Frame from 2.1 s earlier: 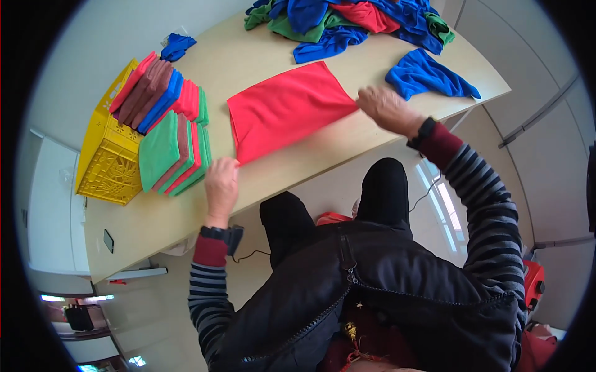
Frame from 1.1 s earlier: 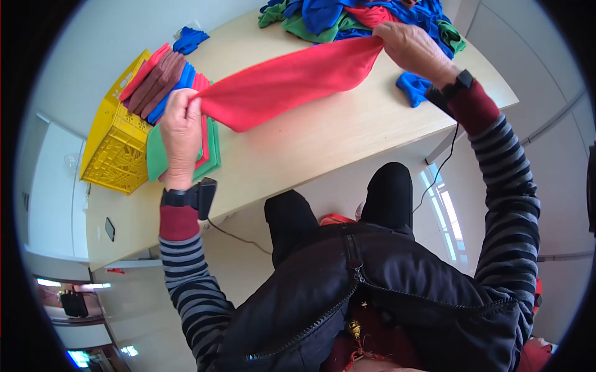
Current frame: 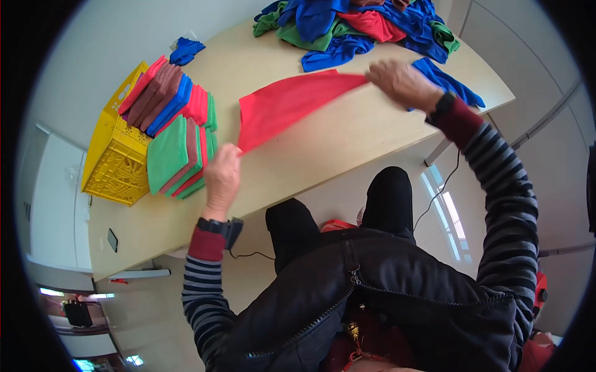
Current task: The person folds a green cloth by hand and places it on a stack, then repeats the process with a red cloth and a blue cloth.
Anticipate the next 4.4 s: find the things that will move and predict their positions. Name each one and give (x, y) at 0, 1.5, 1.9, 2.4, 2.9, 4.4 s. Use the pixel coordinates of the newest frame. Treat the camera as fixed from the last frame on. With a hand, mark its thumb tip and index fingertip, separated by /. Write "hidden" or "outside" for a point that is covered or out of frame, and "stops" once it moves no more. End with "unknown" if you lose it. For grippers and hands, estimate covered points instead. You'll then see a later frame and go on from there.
red cloth: (289, 102) (300, 140) (303, 142) (308, 145) (302, 135) (308, 138)
left hand: (235, 155)/(237, 150) (242, 143)/(240, 146) (254, 130)/(252, 125) (244, 118)/(240, 113) (230, 109)/(227, 110) (234, 105)/(230, 109)
right hand: (380, 80)/(373, 75) (337, 157)/(332, 136) (334, 139)/(329, 124) (333, 81)/(328, 75) (342, 65)/(341, 66) (339, 62)/(340, 59)

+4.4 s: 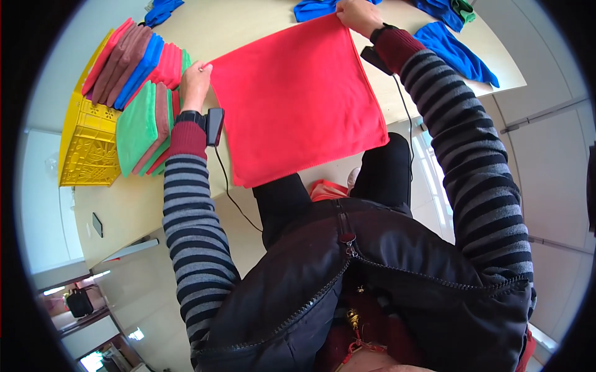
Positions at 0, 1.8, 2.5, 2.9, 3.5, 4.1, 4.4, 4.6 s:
left hand: (205, 68)/(201, 72) (361, 112)/(361, 110) (364, 120)/(367, 115) (356, 122)/(359, 115) (250, 170)/(248, 166) (253, 185)/(250, 179) (262, 191)/(258, 187) (261, 187)/(259, 181)
right hand: (332, 15)/(334, 12) (376, 116)/(375, 116) (374, 116)/(368, 107) (368, 118)/(362, 109) (381, 101)/(378, 97) (385, 104)/(381, 97) stops

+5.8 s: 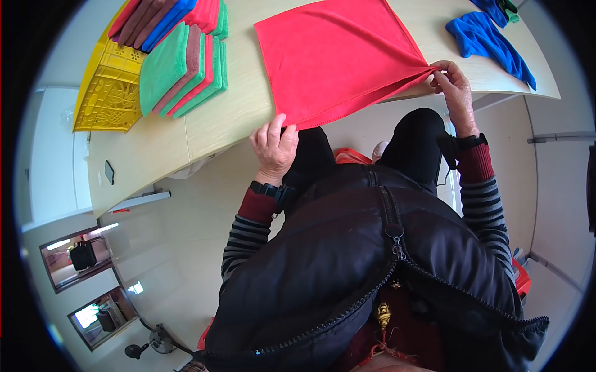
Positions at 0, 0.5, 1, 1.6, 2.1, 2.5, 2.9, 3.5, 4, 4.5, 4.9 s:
red cloth: (337, 60) (335, 53) outside outside (335, 26) (339, 47) (344, 53) (338, 60) (334, 57) (333, 55) (341, 61)
left hand: (292, 129)/(292, 126) (281, 120)/(278, 118) (175, 17)/(166, 21) outside (259, 89)/(260, 85) (266, 119)/(269, 113) (267, 112)/(265, 103) unknown
right hand: (435, 70)/(431, 65) (437, 61)/(432, 56) outside unknown

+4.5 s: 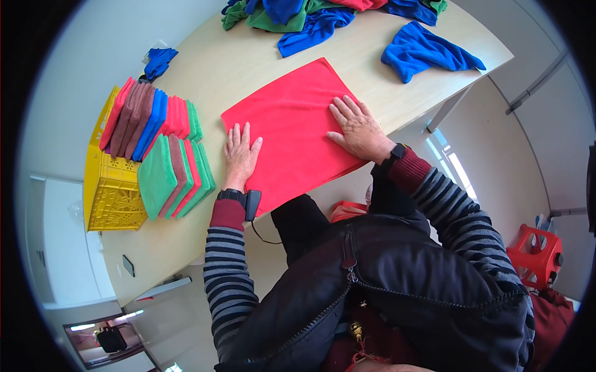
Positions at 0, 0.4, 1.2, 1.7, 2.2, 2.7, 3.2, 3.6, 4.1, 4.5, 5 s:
red cloth: (293, 133) (300, 138) (301, 126) (307, 128) (307, 124) (303, 122) (297, 127) (296, 129) (299, 131) (305, 127) (297, 128)
left hand: (262, 139)/(247, 123) (294, 122)/(285, 101) (323, 90)/(319, 72) (318, 69)/(313, 57) (316, 60)/(311, 59) (304, 87)/(298, 69) (265, 106)/(254, 90) (249, 122)/(234, 112) (268, 111)/(255, 100) (254, 112)/(239, 105) (282, 139)/(267, 123)
right hand: (329, 134)/(333, 104) (320, 150)/(321, 119) (321, 148)/(322, 119) (326, 145)/(324, 116) (328, 138)/(325, 109) (330, 134)/(327, 108) (330, 134)/(326, 108) (328, 122)/(323, 104) (278, 104)/(276, 84) (323, 72)/(330, 54) (302, 133)/(297, 108)

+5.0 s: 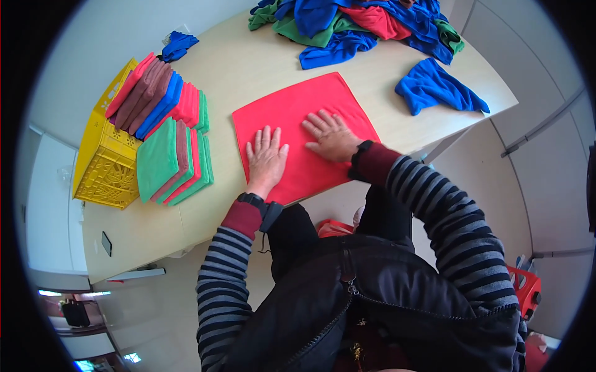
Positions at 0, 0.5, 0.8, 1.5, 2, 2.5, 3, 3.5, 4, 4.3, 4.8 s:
red cloth: (303, 139) (303, 141) (301, 140) (312, 137) (316, 143) (311, 141) (304, 138) (309, 142) stops
left hand: (286, 148)/(274, 129) (271, 165)/(256, 147) (293, 173)/(280, 154) (289, 144)/(284, 127) (341, 97)/(337, 83) unknown
right hand: (307, 145)/(306, 120) (347, 133)/(351, 107) (310, 165)/(311, 138) (344, 129)/(342, 105) (339, 157)/(338, 131) (372, 197)/(367, 177) (350, 114)/(343, 102) (327, 114)/(321, 96) (322, 105)/(325, 85) (323, 100)/(326, 78) unknown

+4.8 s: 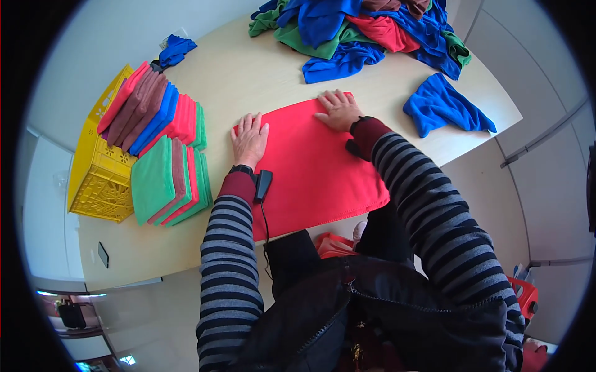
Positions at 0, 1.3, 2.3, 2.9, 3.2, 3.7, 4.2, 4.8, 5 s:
red cloth: (312, 166) (307, 167) (305, 176) (311, 194) (305, 171) (303, 164) (302, 162) (307, 169) (308, 170)
left hand: (267, 126)/(258, 112) (264, 208)/(251, 188) (268, 237)/(261, 221) (263, 259)/(262, 255) (240, 186)/(239, 185) (241, 172)/(232, 165) (242, 189)/(220, 175) (244, 204)/(222, 189) (243, 212)/(224, 196)

